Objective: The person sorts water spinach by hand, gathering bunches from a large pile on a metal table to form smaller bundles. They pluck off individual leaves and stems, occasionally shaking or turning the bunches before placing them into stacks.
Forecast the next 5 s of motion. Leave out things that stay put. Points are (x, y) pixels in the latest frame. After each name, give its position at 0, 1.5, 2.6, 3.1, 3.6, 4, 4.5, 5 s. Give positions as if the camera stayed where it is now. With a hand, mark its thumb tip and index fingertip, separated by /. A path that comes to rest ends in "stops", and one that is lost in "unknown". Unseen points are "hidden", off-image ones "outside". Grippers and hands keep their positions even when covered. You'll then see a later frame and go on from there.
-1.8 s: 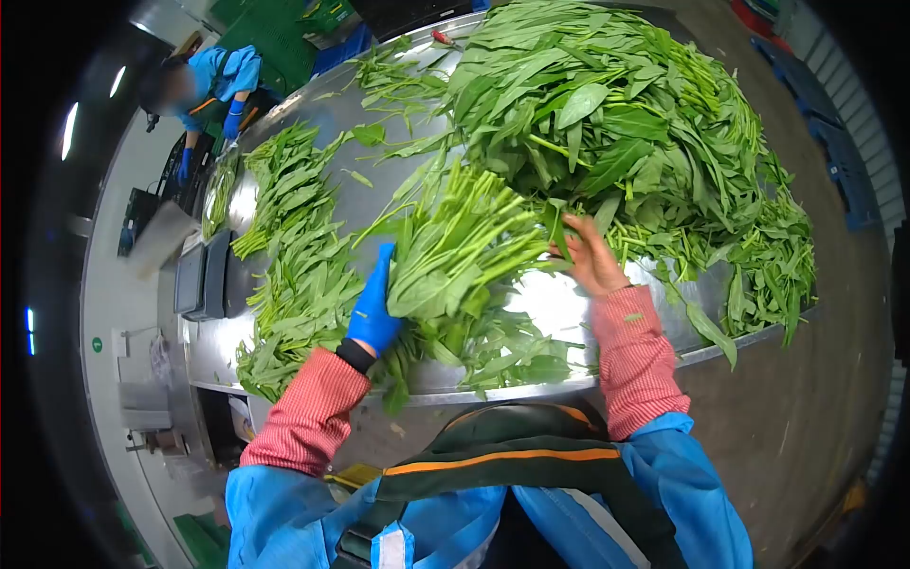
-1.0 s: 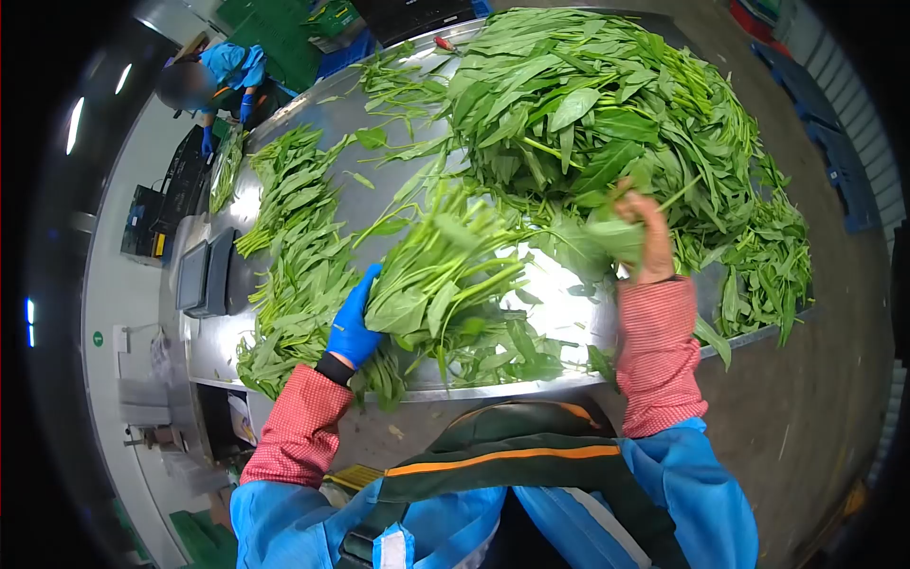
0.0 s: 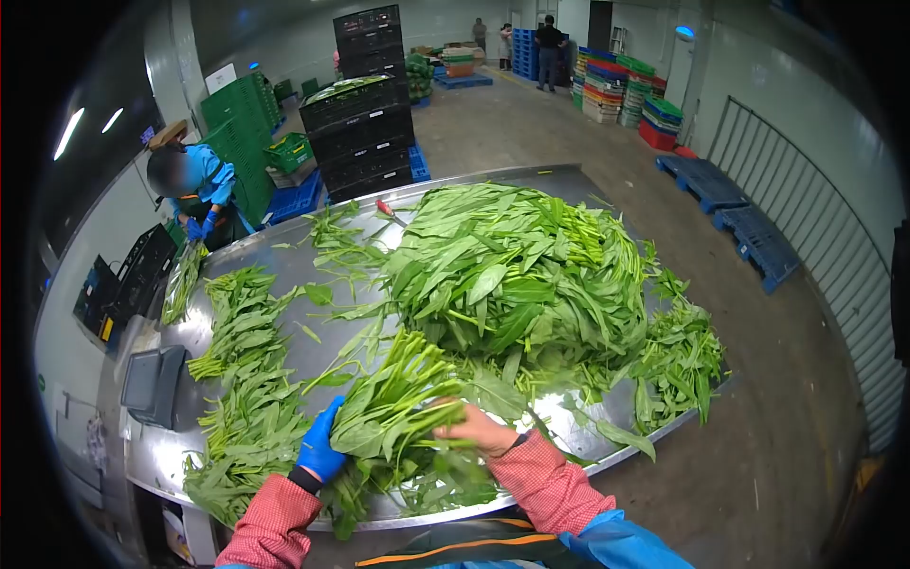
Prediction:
bunch of water spinach: (391, 413) (356, 408) (382, 418) (374, 419) (371, 436) (399, 456) (352, 398) (344, 406)
leafy water spinach sprigs: hidden (510, 419) (490, 415) (497, 384) (519, 347) hidden hidden hidden
left hand: (356, 439)/(340, 402) (335, 454)/(320, 410) (331, 438)/(335, 397) (323, 440)/(324, 399) (312, 438)/(328, 409) (328, 438)/(351, 411) (324, 429)/(305, 393) (342, 452)/(334, 422)
right hand: (437, 429)/(428, 415) (485, 381)/(476, 368) (486, 361)/(480, 365) (499, 342)/(496, 349) (492, 368)/(492, 367) (469, 380)/(461, 372) (453, 411)/(449, 387) (447, 393)/(443, 376)

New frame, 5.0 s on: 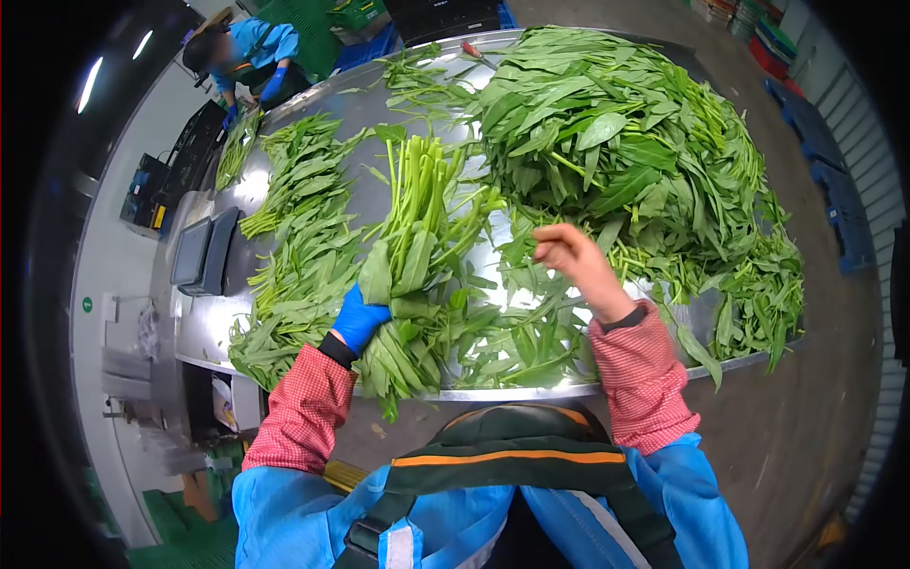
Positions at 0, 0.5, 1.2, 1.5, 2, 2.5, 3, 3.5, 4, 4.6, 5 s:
bunch of water spinach: (409, 256) (426, 278) (373, 286) (346, 274) (416, 275) (492, 294) (471, 305) (468, 289) (456, 279) (404, 262) (414, 291)
thin water spinach sprig: hidden (615, 287) (616, 243) hidden hidden hidden hidden hidden hidden hidden hidden
left hand: (400, 311)/(394, 274) (405, 322)/(408, 291) (381, 328)/(388, 306) (360, 321)/(369, 303) (403, 340)/(419, 320) (453, 335)/(459, 272) (431, 284)/(411, 224) (487, 284)/(472, 245) (470, 309)/(432, 249) (381, 344)/(394, 323) (395, 344)/(425, 349)
right hand: (542, 253)/(537, 231) (603, 212)/(581, 216) (635, 189)/(614, 189) (529, 310)/(537, 292) (519, 239)/(474, 231) (573, 212)/(517, 210) (553, 204)/(503, 215) (499, 212)/(461, 205) (423, 220)/(433, 184) (384, 360)/(369, 356) (404, 383)/(375, 364)

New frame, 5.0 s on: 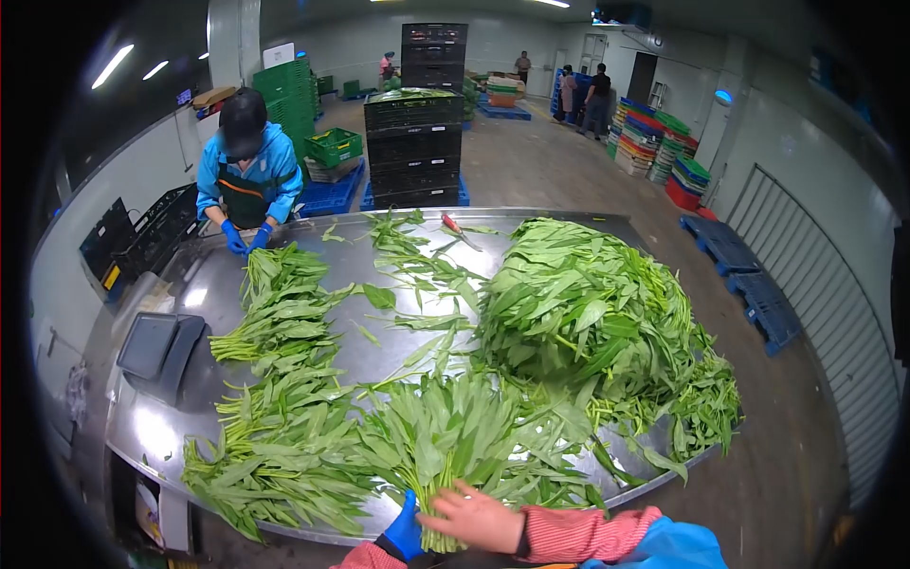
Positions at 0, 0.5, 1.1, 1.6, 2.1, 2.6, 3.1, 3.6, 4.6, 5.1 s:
bunch of water spinach: (441, 448) (449, 460) (476, 471) (490, 469) (466, 477) (427, 485) (425, 484) (425, 477) (432, 480) (449, 488)
smaller bunch of water spinach: hidden hidden hidden hidden (527, 462) (518, 461) (513, 476) stops
water spinach leaf: hidden hidden hidden hidden hidden hidden hidden (440, 533) outside hidden
left hand: (414, 496)/(438, 500) (461, 545)/(471, 528) (477, 546)/(491, 540) (498, 540)/(501, 532) (485, 534)/(487, 532) (436, 535)/(451, 521) (440, 541)/(456, 528) (440, 533)/(452, 526) (455, 537)/(462, 529) (469, 546)/(476, 533)
right hand: (452, 526)/(423, 512) (458, 518)/(469, 528) (495, 528)/(488, 522) (500, 531)/(496, 525) (516, 531)/(522, 512) (548, 504)/(545, 507) (478, 525)/(491, 516) (453, 551)/(453, 554) outside (474, 516)/(485, 515)

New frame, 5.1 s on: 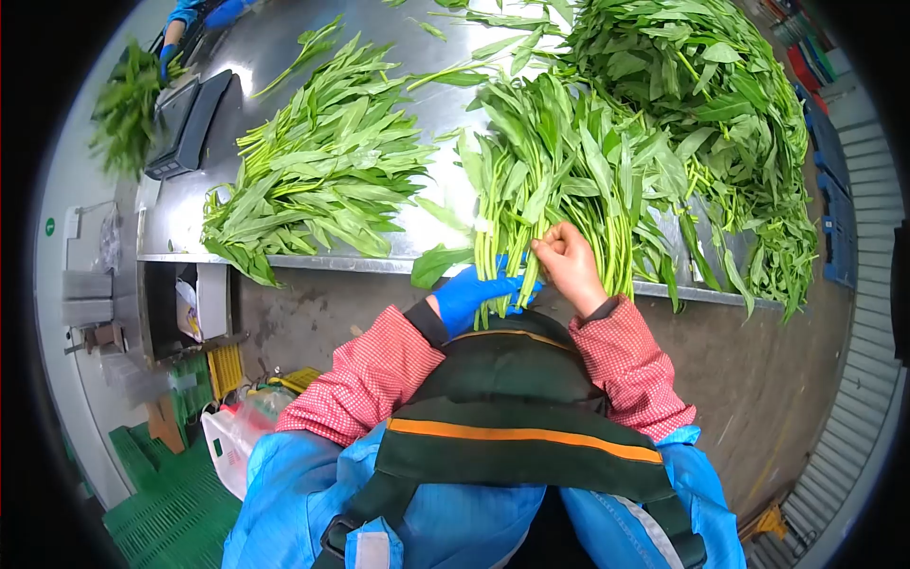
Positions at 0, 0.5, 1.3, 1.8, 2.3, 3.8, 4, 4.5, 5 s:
bunch of water spinach: (509, 192) (513, 193) (513, 183) (497, 186) (501, 180) (501, 175) (496, 176) (497, 181) (491, 182)
left hand: (518, 283)/(530, 268) (517, 283)/(530, 271) (512, 270)/(517, 258) (487, 263)/(499, 257) (487, 262)/(501, 256) (485, 251)/(507, 244) (476, 251)/(499, 250) (474, 261)/(495, 261) (484, 258)/(504, 256)
right hand: (532, 244)/(545, 247) (534, 231)/(540, 238) (524, 242)/(536, 231) (518, 238)/(529, 241) (548, 218)/(541, 217) (535, 223)/(532, 211) (513, 246)/(528, 242) (493, 252)/(494, 243) (485, 368)/(483, 365)

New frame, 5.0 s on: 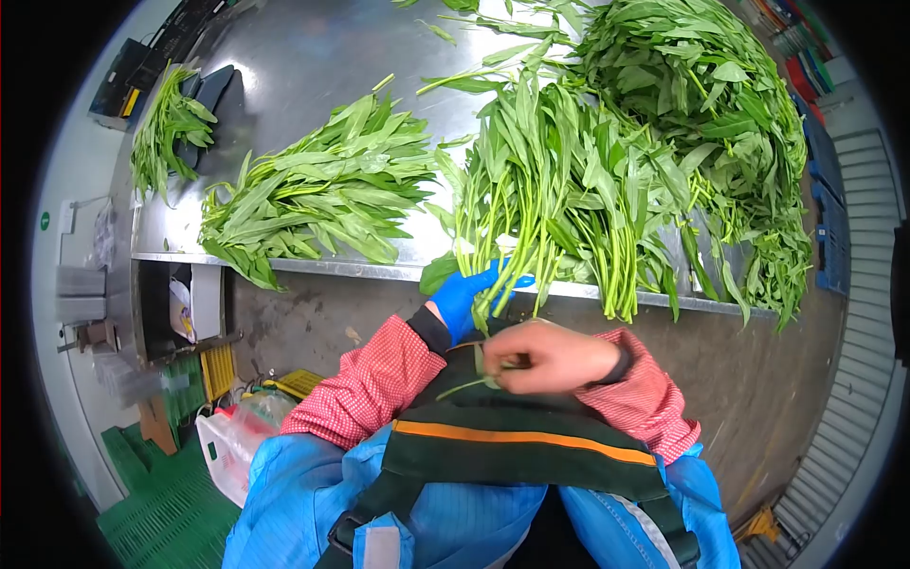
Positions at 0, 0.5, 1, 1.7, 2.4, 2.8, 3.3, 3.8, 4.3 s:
bunch of water spinach: (505, 192) (517, 189) (493, 192) (491, 190) (493, 183) (498, 185) (478, 193) (487, 192) (495, 126)
water spinach leaf: (481, 373) (567, 238) hidden hidden hidden hidden hidden hidden hidden
left hand: (497, 268)/(515, 266) (522, 278)/(529, 272) (501, 261)/(509, 259) (503, 269)/(511, 265) (504, 265)/(507, 253) (510, 261)/(515, 252) (503, 269)/(505, 257) (502, 283)/(506, 277) (453, 228)/(451, 217)
right hand: (504, 379)/(501, 375) (537, 262)/(555, 266) (526, 281)/(530, 280) (549, 235)/(560, 250) (545, 270)/(545, 279) (540, 298)/(555, 296) (511, 298)/(520, 297) (514, 250)/(519, 237) (554, 269)/(563, 254)

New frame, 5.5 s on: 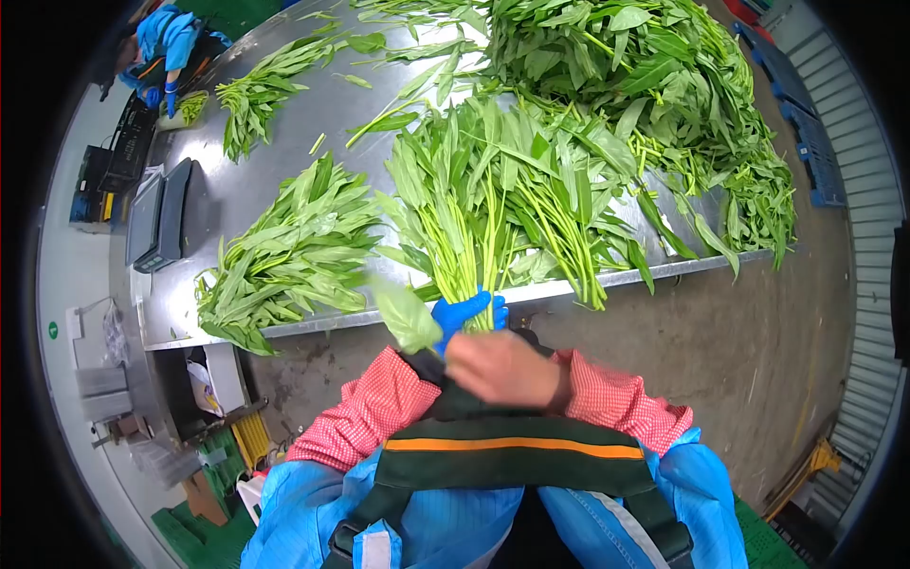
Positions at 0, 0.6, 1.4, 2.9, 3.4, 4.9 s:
bunch of water spinach: (452, 213) (444, 225) (456, 219) (460, 206) (492, 221) (487, 221)
smaller bunch of water spinach: (552, 206) (552, 206) (552, 206) (590, 185) hidden hidden
left hand: (481, 294)/(490, 296) (465, 292)/(491, 288) (490, 295)/(503, 290) (499, 293)/(506, 281) (531, 304)/(534, 281) (529, 306)/(532, 295)
right hand: (457, 376)/(462, 366) (496, 247)/(505, 250) (561, 263)/(576, 250) (643, 237)/(624, 246) (550, 275)/(548, 274) (539, 273)/(537, 273)

